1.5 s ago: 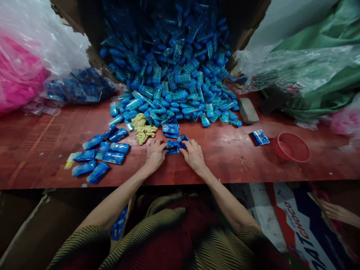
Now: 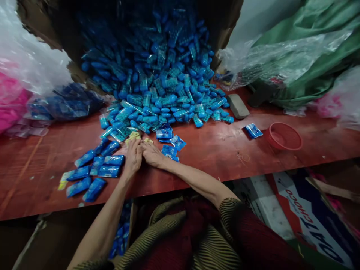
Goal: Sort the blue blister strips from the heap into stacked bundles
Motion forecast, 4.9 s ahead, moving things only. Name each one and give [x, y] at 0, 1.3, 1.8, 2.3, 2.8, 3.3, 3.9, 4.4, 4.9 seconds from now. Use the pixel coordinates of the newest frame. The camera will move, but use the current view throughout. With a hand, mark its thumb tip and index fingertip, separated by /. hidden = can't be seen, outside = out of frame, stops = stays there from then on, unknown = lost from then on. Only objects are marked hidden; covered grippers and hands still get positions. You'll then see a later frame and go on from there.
yellow cloth: [137, 139] [140, 147] stops
blue blister strip: hidden hidden hidden hidden hidden hidden [217, 116] [214, 141] [187, 163]
blue printed sleeve: hidden [166, 155] [167, 163] [167, 157] [165, 159] [166, 157] [167, 161] [168, 164] [166, 165]
left hand: [138, 145]/[140, 139] [174, 171]/[174, 163] [172, 164]/[170, 165] [176, 158]/[172, 160] [169, 161]/[165, 165] [171, 158]/[167, 164] [171, 161]/[170, 165] [167, 165]/[167, 171] [164, 164]/[166, 171]
right hand: [140, 152]/[133, 150] [174, 158]/[172, 159] [172, 164]/[173, 165] [173, 156]/[173, 161] [172, 154]/[173, 160] [176, 148]/[177, 155] [215, 126]/[213, 121] [214, 144]/[211, 138] [194, 170]/[191, 160]

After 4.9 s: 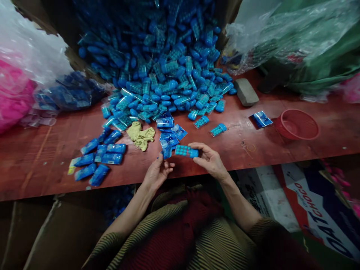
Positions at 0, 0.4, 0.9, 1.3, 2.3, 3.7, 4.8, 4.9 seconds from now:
blue blister strip: [186, 151] [182, 154] [181, 155] [179, 156] [175, 155] [174, 157] [172, 160] [170, 161]
left hand: [164, 152]/[165, 160] [164, 153]/[166, 163] [161, 154]/[164, 162] [162, 154]/[164, 163] [161, 146]/[171, 154] [175, 156]/[176, 156] [172, 163]/[178, 157] [174, 162]/[180, 155]
right hand: [193, 158]/[190, 148] [190, 161]/[185, 151] [189, 161]/[184, 151] [188, 163]/[183, 152] [179, 164]/[178, 156] [178, 165]/[174, 149] [174, 175]/[172, 145] [174, 175]/[171, 146]

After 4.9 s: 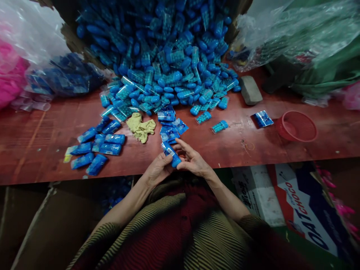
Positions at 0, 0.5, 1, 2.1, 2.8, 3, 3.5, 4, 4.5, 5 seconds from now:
blue blister strip: [172, 154] [171, 155] [171, 153] [126, 155] stops
blue blister strip: [204, 117] [204, 117] [204, 117] [204, 117] [204, 117] [204, 117] [204, 117] [202, 118] [191, 120] [192, 126]
blue printed sleeve: [170, 152] [169, 154] [168, 153] [126, 155] stops
blue printed sleeve: hidden hidden hidden [168, 139] [168, 139] [165, 142] [167, 144] stops
left hand: [175, 155]/[181, 149] [176, 162]/[180, 155] [178, 156]/[181, 153] [161, 152]/[164, 151] [168, 143]/[168, 145] [168, 144]/[168, 144] [172, 142]/[170, 144] [168, 145]/[168, 149] [168, 149]/[167, 151] [165, 149]/[166, 152]
right hand: [175, 168]/[173, 140] [178, 167]/[175, 138] [178, 157]/[176, 137] [173, 137]/[171, 133] [172, 143]/[171, 145] [170, 145]/[170, 135] [173, 140]/[175, 147] [203, 119]/[206, 113] [191, 120]/[193, 113] [191, 129]/[193, 124]

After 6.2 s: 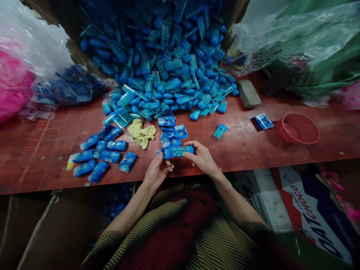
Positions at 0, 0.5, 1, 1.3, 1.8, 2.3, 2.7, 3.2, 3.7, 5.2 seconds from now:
blue blister strip: [183, 151] [182, 152] [187, 148] [183, 154] [183, 155] [181, 156] [174, 158] [175, 156] [173, 157] [153, 157]
blue printed sleeve: [166, 153] [165, 153] [165, 151] [167, 152] [167, 154] [169, 155] [167, 154] [171, 151] [170, 154] [153, 157]
left hand: [164, 152]/[167, 159] [163, 152]/[166, 159] [162, 151]/[165, 158] [164, 151]/[167, 159] [164, 151]/[167, 159] [168, 152]/[169, 156] [171, 153]/[172, 154] [176, 154]/[177, 153] [175, 159]/[176, 160] [151, 152]/[161, 156]
right hand: [183, 153]/[184, 146] [182, 153]/[184, 147] [185, 151]/[189, 145] [181, 156]/[183, 149] [182, 158]/[183, 151] [180, 159]/[181, 152] [178, 164]/[171, 153] [179, 163]/[181, 143] [175, 168]/[177, 138] [172, 163]/[169, 152]

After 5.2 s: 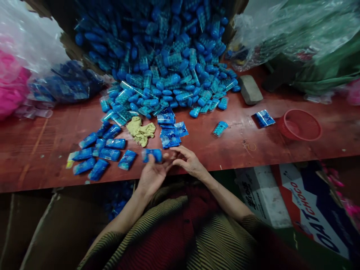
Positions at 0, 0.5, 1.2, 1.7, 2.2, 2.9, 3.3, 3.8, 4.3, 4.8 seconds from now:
blue blister strip: [127, 160] [127, 160] [127, 160] [127, 160] [127, 160] [127, 160] [127, 160] [127, 160] [127, 160] [109, 162]
blue blister strip: [152, 155] [121, 146] stops
blue printed sleeve: [127, 160] [127, 160] [127, 160] [127, 160] [127, 160] [127, 160] [127, 160] [127, 160] [127, 160] [109, 162]
blue printed sleeve: [152, 155] [121, 146] stops
blue sleeved pack: [110, 154] [110, 154] [110, 154] [110, 154] [110, 154] [110, 154] [110, 154] [110, 154] [110, 154] [99, 153]
left hand: [150, 150]/[160, 154] [163, 150]/[164, 149] [167, 144]/[165, 139] [165, 143]/[168, 140] [167, 135]/[164, 138] [165, 139]/[165, 127] [165, 147]/[168, 139] [168, 139]/[166, 129] [152, 140]/[149, 131] [134, 143]/[130, 132]
right hand: [171, 161]/[168, 150] [173, 142]/[173, 142] [175, 137]/[174, 138] [166, 142]/[168, 145] [165, 142]/[164, 144] [172, 133]/[167, 128] [172, 145]/[169, 132] [173, 139]/[166, 135] [171, 141]/[165, 137] [142, 135]/[139, 133]

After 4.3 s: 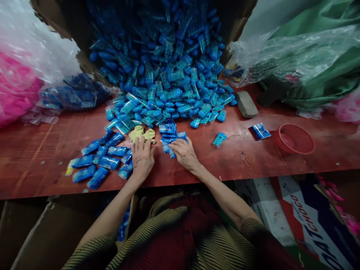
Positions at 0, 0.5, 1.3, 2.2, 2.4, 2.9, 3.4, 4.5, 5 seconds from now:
blue blister strip: [125, 171] [111, 170] [115, 167] stops
blue printed sleeve: [125, 171] [111, 170] [115, 167] stops
blue sleeved pack: [109, 162] [101, 161] stops
left hand: [154, 149]/[151, 139] [136, 151]/[133, 140] [166, 160]/[168, 155] [171, 151]/[170, 152] [170, 148]/[168, 150] [168, 153]/[165, 155] [172, 150]/[169, 155] [175, 155]/[172, 156] [180, 153]/[177, 156]
right hand: [172, 150]/[167, 146] [144, 143]/[141, 142] [177, 151]/[177, 148] [173, 147]/[175, 150] [172, 146]/[176, 153] [178, 142]/[178, 148] [181, 147]/[181, 139] [180, 148]/[179, 145] [183, 149]/[183, 155]

